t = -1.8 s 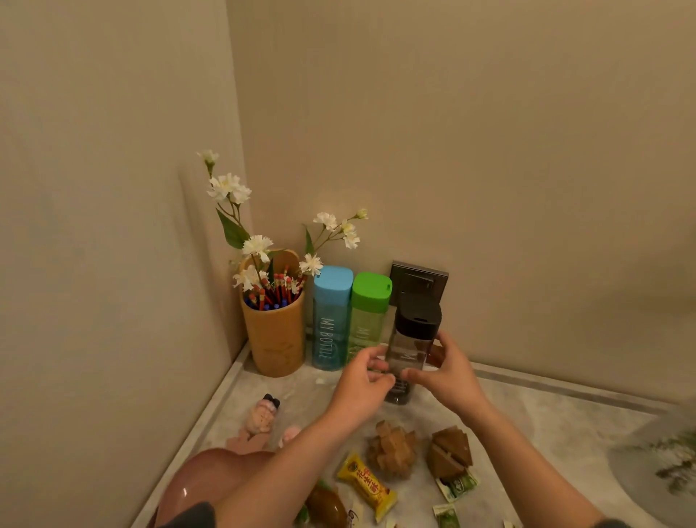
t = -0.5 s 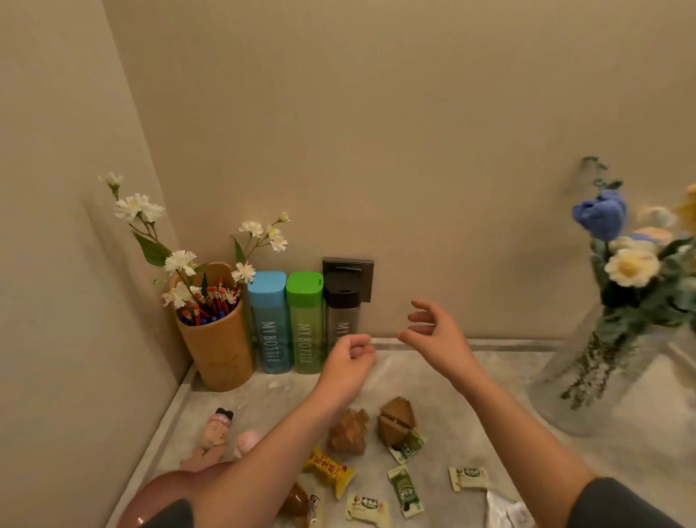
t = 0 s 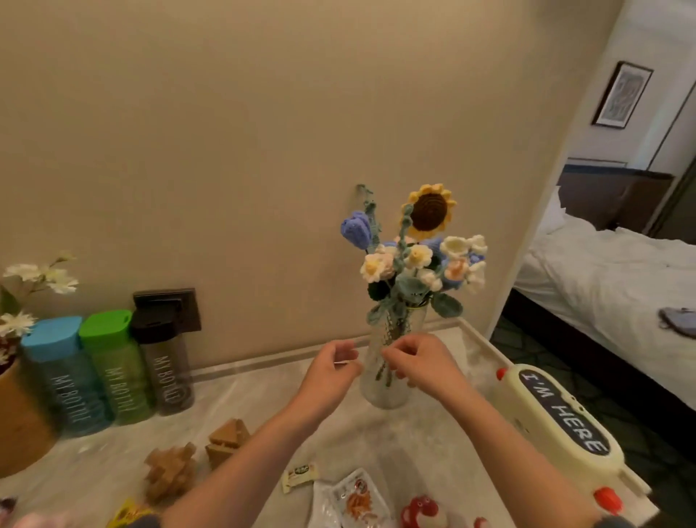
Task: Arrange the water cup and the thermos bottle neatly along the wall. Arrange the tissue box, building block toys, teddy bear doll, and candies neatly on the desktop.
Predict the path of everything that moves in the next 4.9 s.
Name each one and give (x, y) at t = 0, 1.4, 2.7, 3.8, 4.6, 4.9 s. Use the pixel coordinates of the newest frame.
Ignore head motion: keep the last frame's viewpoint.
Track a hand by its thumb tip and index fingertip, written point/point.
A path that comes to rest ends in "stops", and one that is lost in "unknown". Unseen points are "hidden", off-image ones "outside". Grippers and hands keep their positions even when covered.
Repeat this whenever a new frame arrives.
glass vase of crochet flowers: (394, 337) (455, 346) (470, 317) (465, 320) stops
cream I'M HERE tissue box: (552, 427) (552, 427) (552, 427) (541, 437) (454, 406) (378, 378)
left hand: (360, 361)/(358, 344) (465, 331)/(453, 312) (471, 301)/(465, 279) (530, 388)/(515, 380) (424, 376)/(419, 386) (342, 377)/(338, 380)
right hand: (381, 349)/(383, 358) (452, 334)/(456, 306) (469, 298)/(485, 275) (540, 386)/(542, 388) (450, 388)/(454, 369) (373, 390)/(364, 355)

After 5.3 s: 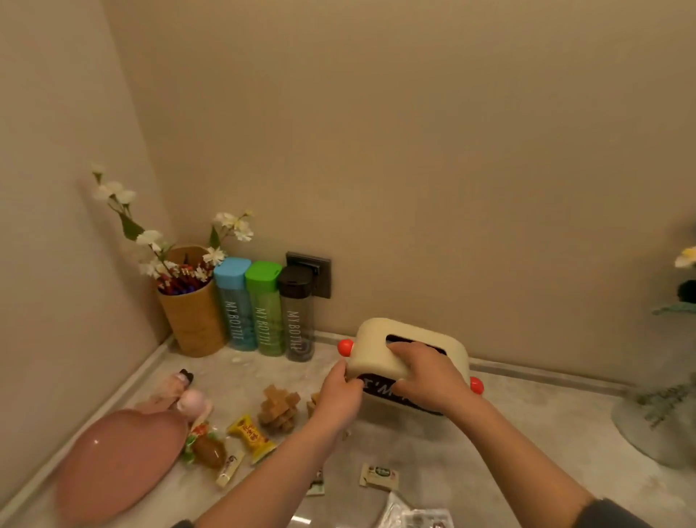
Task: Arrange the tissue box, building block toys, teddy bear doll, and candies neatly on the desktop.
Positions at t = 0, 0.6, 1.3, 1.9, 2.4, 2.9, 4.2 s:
cream I'M HERE tissue box: (408, 365) (378, 357) stops
knobbly wooden block puzzle: (280, 408) (280, 408) (287, 407) (294, 406) (327, 384) (476, 415) (463, 372)
angular wooden block puzzle: (314, 405) (314, 405) (314, 405) (322, 413) (360, 388) (546, 431) (499, 384)
left hand: (361, 382)/(363, 362) (323, 374)/(331, 351) (308, 366)/(317, 346) (291, 416)/(293, 370) (337, 389)/(330, 359) (490, 408)/(477, 393) (481, 398)/(461, 360)
right hand: (394, 384)/(387, 340) (361, 367)/(354, 334) (342, 351)/(344, 321) (310, 429)/(326, 383) (345, 403)/(362, 365) (528, 448)/(542, 403) (493, 395)/(506, 363)

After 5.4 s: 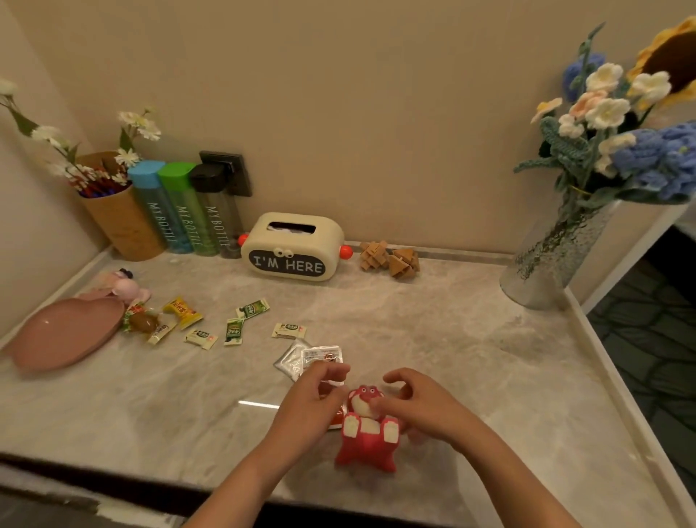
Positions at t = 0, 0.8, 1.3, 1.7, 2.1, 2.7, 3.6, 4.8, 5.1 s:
pink-red teddy bear toy: (369, 430) (375, 448) (426, 347) (448, 307) (450, 283) (441, 262) stops
left hand: (345, 386)/(351, 369) (368, 436)/(382, 439) (411, 370)/(422, 325) (433, 323)/(442, 294) (429, 301)/(450, 279) (431, 272)/(443, 253) (410, 270)/(411, 260) (251, 310)/(253, 293) (169, 309)/(169, 294)
right hand: (369, 401)/(381, 377) (375, 445)/(371, 442) (421, 355)/(426, 329) (443, 314)/(445, 297) (444, 287)/(449, 272) (434, 263)/(440, 255) (439, 271)/(444, 250) (292, 310)/(285, 286) (213, 303)/(207, 278)

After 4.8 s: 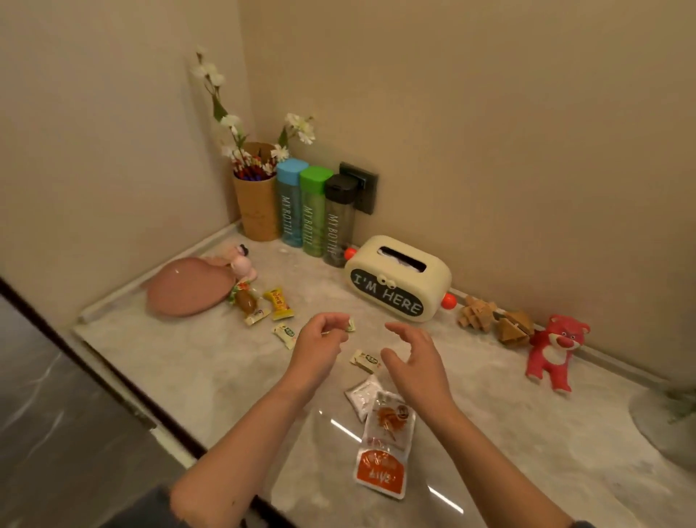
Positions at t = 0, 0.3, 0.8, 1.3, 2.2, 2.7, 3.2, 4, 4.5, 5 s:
small pig figurine with black feet: (234, 253) (234, 253) (234, 253) (235, 250) (296, 247) (421, 294) (535, 347) (612, 349) (593, 361) (592, 359)
small pink pig figurine: (244, 268) (244, 268) (244, 268) (244, 266) (316, 278) (457, 327) (568, 382) (625, 365) (606, 373) (610, 370)
left hand: (342, 332)/(350, 317) (272, 301)/(277, 288) (226, 252)/(230, 244) (233, 247)/(234, 235) (303, 251)/(297, 232) (429, 291)/(431, 272) (548, 348)/(538, 328) (612, 352)/(623, 335) (590, 359)/(605, 330) (587, 347)/(586, 345)
right hand: (381, 347)/(382, 321) (310, 310)/(312, 285) (231, 255)/(246, 240) (229, 271)/(237, 255) (321, 262)/(324, 257) (454, 313)/(453, 307) (555, 376)/(562, 367) (626, 361)/(621, 349) (615, 365)/(612, 362) (628, 359)/(619, 348)

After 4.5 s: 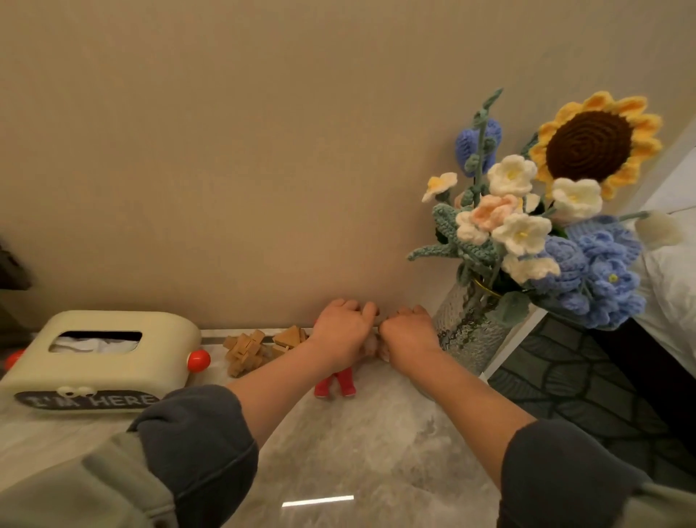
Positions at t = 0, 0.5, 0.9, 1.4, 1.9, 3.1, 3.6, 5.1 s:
left hand: (367, 343)/(369, 308) (359, 335)/(359, 331) (363, 336)/(363, 328) (344, 354)/(351, 332) (260, 474)/(267, 436) outside outside outside
right hand: (386, 340)/(384, 336) (390, 332)/(383, 322) (387, 343)/(373, 293) (381, 395)/(371, 360) (297, 469)/(288, 437) outside outside/(56, 521) outside

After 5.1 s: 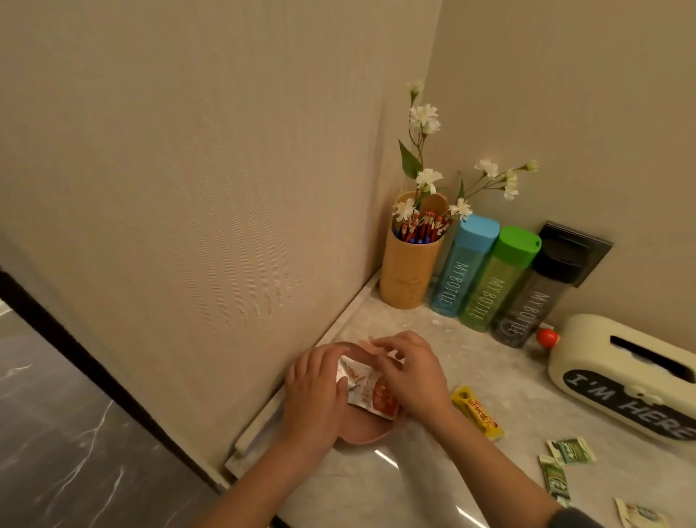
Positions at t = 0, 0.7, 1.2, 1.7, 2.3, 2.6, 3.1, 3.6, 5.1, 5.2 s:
orange and white snack pouch: (369, 389) (388, 394) stops
small silver packet: (341, 371) (330, 386) stops
wrapped brown egg snack: hidden (455, 431) (410, 375) (359, 365) (353, 366) stops
yellow wrapped candy bar: (476, 413) (465, 403) (452, 362) (401, 369) (380, 362) (387, 376) stops
cream wrapped candy: (502, 470) (502, 470) (502, 470) (502, 470) (502, 470) (502, 470) (513, 479) (461, 429) (362, 417) (362, 417)
green wrapped candy: (555, 479) (555, 479) (555, 479) (555, 479) (555, 479) (554, 478) (554, 476) (507, 448) (347, 391) (347, 391)
left hand: (343, 381)/(345, 353) (441, 427)/(463, 406) (429, 386)/(414, 359) (367, 377)/(359, 349) (376, 371)/(377, 348) (459, 408)/(466, 392) (518, 482)/(526, 449) (470, 433)/(474, 413) (581, 469)/(592, 443) (584, 473)/(596, 442)
right hand: (377, 353)/(371, 341) (469, 415)/(461, 386) (456, 376)/(459, 349) (405, 383)/(411, 369) (395, 375)/(386, 368) (485, 402)/(476, 392) (545, 477)/(542, 452) (497, 456)/(507, 452) (622, 505)/(607, 462) (631, 521)/(612, 475)

